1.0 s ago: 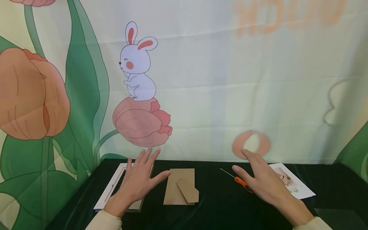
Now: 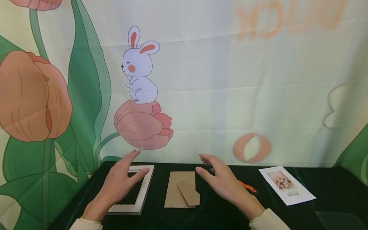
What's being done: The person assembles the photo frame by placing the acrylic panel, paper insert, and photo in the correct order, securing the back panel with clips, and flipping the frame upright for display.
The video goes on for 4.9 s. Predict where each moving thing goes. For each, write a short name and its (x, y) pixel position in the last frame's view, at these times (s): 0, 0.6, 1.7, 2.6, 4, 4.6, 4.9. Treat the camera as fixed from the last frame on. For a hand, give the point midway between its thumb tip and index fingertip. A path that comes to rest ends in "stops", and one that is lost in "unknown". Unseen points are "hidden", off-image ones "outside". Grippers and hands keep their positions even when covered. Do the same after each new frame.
white photo frame: (127, 189) (127, 189) (127, 189) (127, 188) (134, 185) (137, 177) (138, 173)
left hand: (148, 155) (140, 156) (119, 163) (117, 176) (123, 175) (125, 167) (125, 163)
right hand: (197, 157) (176, 156) (156, 166) (149, 181) (153, 176) (158, 168) (159, 166)

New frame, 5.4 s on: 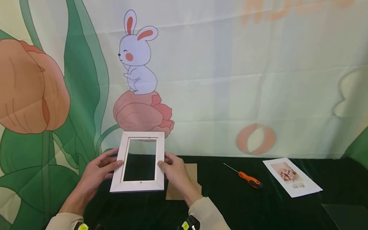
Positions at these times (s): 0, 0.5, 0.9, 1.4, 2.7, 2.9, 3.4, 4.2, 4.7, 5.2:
white photo frame: (140, 160) (143, 155) (146, 152) (150, 149) (175, 148) (181, 150) (199, 158) (220, 171) (227, 181) (229, 189)
left hand: (126, 150) (127, 145) (130, 143) (131, 141) (155, 139) (161, 139) (176, 146) (194, 156) (201, 163) (203, 172)
right hand: (162, 153) (166, 145) (169, 140) (172, 137) (197, 139) (202, 140) (216, 149) (236, 160) (242, 168) (245, 171)

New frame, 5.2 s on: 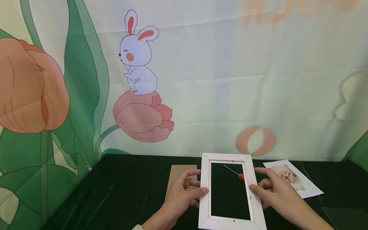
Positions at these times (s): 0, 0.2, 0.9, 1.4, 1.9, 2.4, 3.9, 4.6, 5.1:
white photo frame: (229, 191) (231, 194) (234, 201) (237, 208) (236, 213) (235, 215) (235, 214) (234, 218) (234, 218)
left hand: (203, 174) (203, 176) (207, 183) (211, 190) (210, 197) (210, 199) (210, 198) (209, 201) (210, 205)
right hand: (246, 173) (246, 175) (249, 180) (252, 186) (251, 191) (251, 194) (250, 194) (250, 197) (250, 197)

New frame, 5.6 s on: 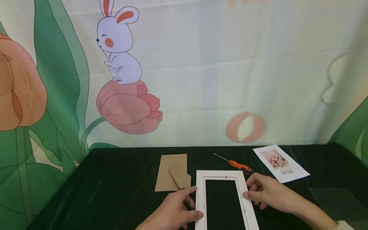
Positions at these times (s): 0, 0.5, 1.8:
right hand: (240, 184) (241, 185) (283, 162)

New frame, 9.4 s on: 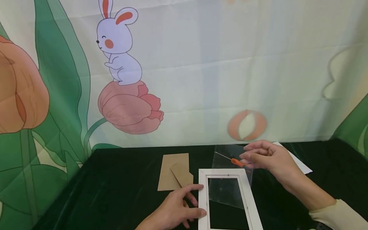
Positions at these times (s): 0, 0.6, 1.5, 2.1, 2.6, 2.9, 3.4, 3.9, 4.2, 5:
clear acrylic panel: (231, 177) (230, 181) (227, 194) (227, 199) (227, 199) (228, 200) (227, 202) stops
right hand: (241, 149) (239, 153) (231, 162) (228, 166) (229, 170) (229, 171) (229, 174) (230, 177) (229, 177) (232, 172)

